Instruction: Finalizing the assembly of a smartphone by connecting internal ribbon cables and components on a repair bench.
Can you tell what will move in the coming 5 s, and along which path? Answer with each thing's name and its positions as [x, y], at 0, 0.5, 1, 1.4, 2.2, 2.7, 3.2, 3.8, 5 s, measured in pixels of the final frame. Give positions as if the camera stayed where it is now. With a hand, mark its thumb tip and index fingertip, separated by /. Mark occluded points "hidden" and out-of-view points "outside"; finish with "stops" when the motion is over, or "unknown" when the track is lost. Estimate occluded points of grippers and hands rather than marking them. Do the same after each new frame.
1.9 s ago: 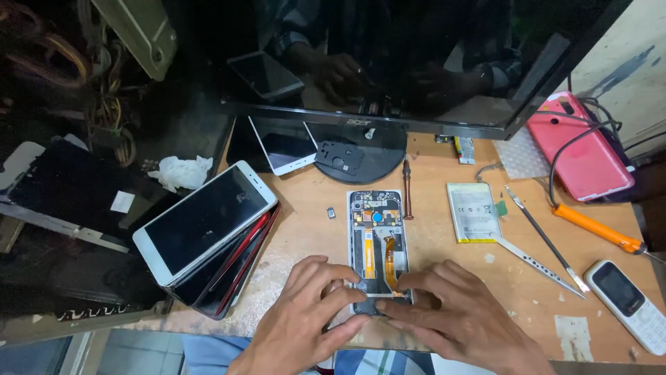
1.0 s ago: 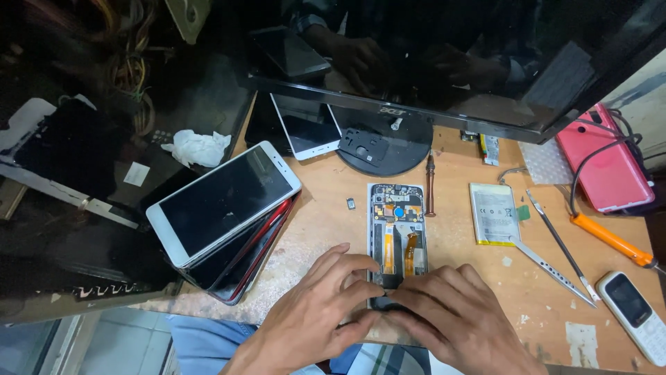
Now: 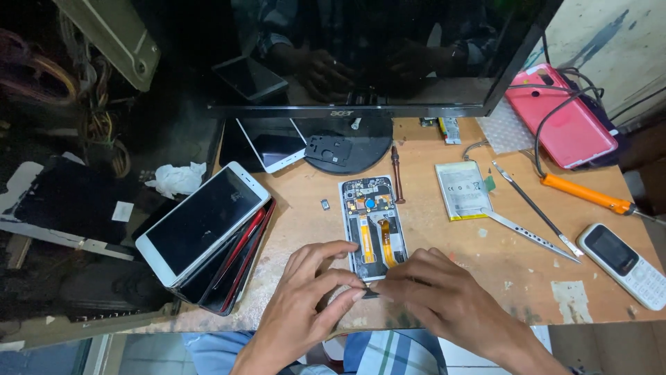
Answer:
black phone bottom cover piece: [373, 292] [374, 285] [378, 287] [380, 289] [380, 287] [388, 287] [395, 285] stops
left hand: [358, 292]/[361, 285] [348, 279]/[357, 267] [365, 302]/[368, 276] [364, 300]/[368, 277] [366, 298]/[366, 282] [368, 303]/[380, 279] [372, 302]/[389, 280] [378, 296]/[393, 282] [386, 296]/[394, 284]
right hand: [396, 296]/[378, 286] [394, 298]/[383, 274] [392, 302]/[380, 278] [394, 301]/[381, 279] [396, 303]/[381, 275] [408, 299]/[401, 282] [417, 294]/[417, 285] [419, 300]/[412, 285] [440, 279]/[434, 266]

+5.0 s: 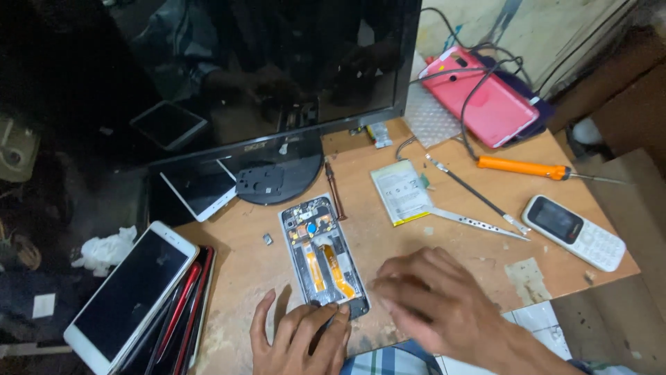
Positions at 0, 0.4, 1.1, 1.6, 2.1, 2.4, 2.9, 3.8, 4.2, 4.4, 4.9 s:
brown precision screwdriver: [334, 190] [334, 190] [334, 190] [340, 189] [346, 205] [350, 163] [348, 167] [349, 202] stops
small rectangular metal component: [267, 239] [267, 239] [267, 239] [267, 239] [267, 239] [267, 239] [266, 240] [283, 219] [313, 204] stops
left hand: [343, 323]/[347, 310] [353, 322]/[351, 309] [355, 328]/[351, 309] [353, 314]/[343, 308] [344, 304]/[341, 309] [353, 312]/[340, 308] [265, 245]/[264, 236] [283, 231]/[277, 218] [309, 210]/[309, 200] [312, 216]/[312, 203] [314, 217]/[313, 206]
right hand: [383, 299]/[374, 287] [416, 228]/[405, 212] [347, 207]/[335, 202] [359, 208]/[354, 215] [358, 202]/[349, 208] [357, 178]/[345, 163] [345, 182]/[342, 166] [349, 202]/[323, 193] [342, 209]/[320, 200] [345, 209]/[319, 204] [338, 210]/[323, 208]

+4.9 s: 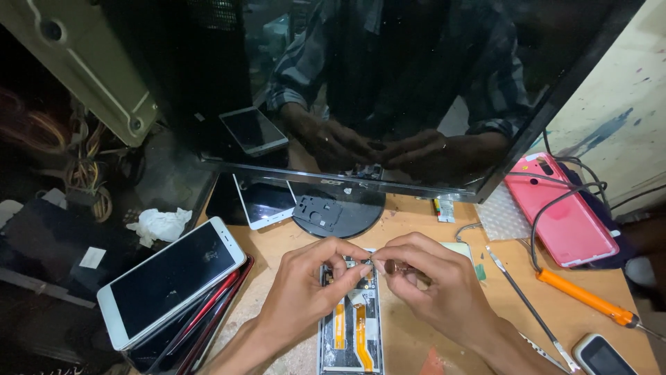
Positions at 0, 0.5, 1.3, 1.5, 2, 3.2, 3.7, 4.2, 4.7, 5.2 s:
brown precision screwdriver: [404, 269] [409, 263] [391, 301] [400, 327] [460, 374] outside outside outside outside outside
small rectangular metal component: [366, 261] [369, 260] [299, 284] stops
left hand: [368, 271]/[368, 259] [368, 273]/[368, 260] [304, 301]/[302, 280] [327, 347]/[336, 322] outside/[424, 368] [471, 374]/[477, 366] [479, 362]/[482, 363] outside outside outside
right hand: [389, 271]/[376, 264] [396, 265]/[385, 266] [386, 311]/[379, 302] [388, 335]/[379, 332] [434, 371]/[425, 369] [494, 370]/[481, 366] [511, 363]/[485, 361] outside outside outside

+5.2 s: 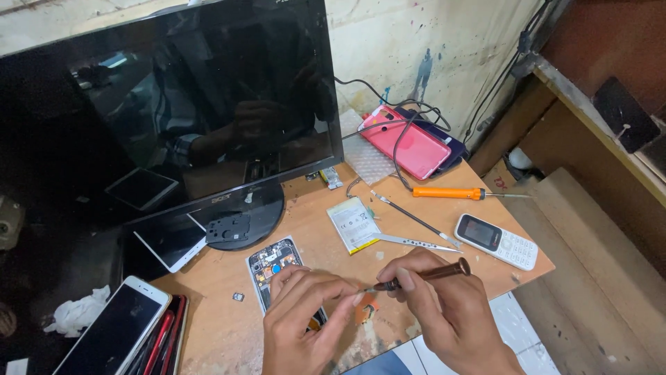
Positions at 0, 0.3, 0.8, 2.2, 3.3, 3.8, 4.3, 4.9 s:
brown precision screwdriver: [418, 277] [404, 275] [392, 273] [345, 316] [315, 334] [322, 336] [314, 329] [319, 328]
opened smartphone with orange ribbon cables: [278, 276] [278, 276] [278, 276] [289, 295] [287, 294] stops
left hand: [357, 291]/[357, 295] [348, 290]/[344, 296] [342, 301]/[329, 274] [317, 364]/[318, 340] [318, 352]/[318, 338] [322, 350]/[328, 328] [320, 345]/[323, 333] [320, 348]/[327, 327]
right hand: [408, 272]/[385, 283] [394, 272]/[373, 279] [382, 270]/[366, 277] [330, 323]/[342, 335] [304, 349]/[313, 346] [313, 347]/[302, 319] [305, 344]/[318, 336] [311, 341]/[324, 335]

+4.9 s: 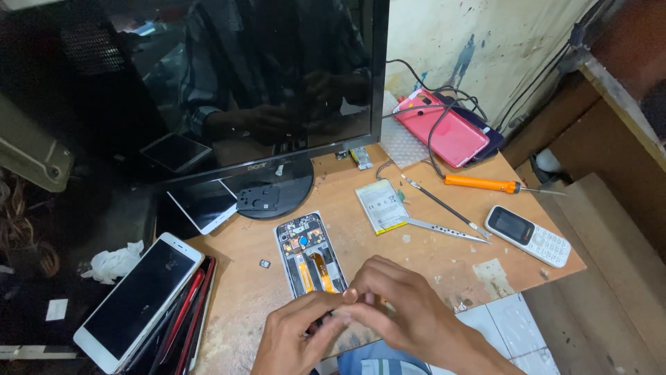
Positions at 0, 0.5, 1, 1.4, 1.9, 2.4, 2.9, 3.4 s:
brown precision screwdriver: [349, 298] [350, 304] [349, 297] [344, 304] [344, 301] [346, 297] [347, 298] [387, 279]
left hand: [347, 317]/[353, 299] [346, 317]/[352, 307] [347, 318]/[351, 300] [347, 316]/[353, 298] [345, 316]/[351, 295] [346, 318]/[353, 293] [333, 336]/[330, 306] [332, 326]/[333, 304]
right hand: [341, 309]/[353, 304] [335, 311]/[355, 309] [339, 307]/[354, 306] [345, 312]/[340, 303] [347, 312]/[338, 300] [346, 310]/[343, 304] [341, 309]/[348, 302] [376, 280]/[372, 278]

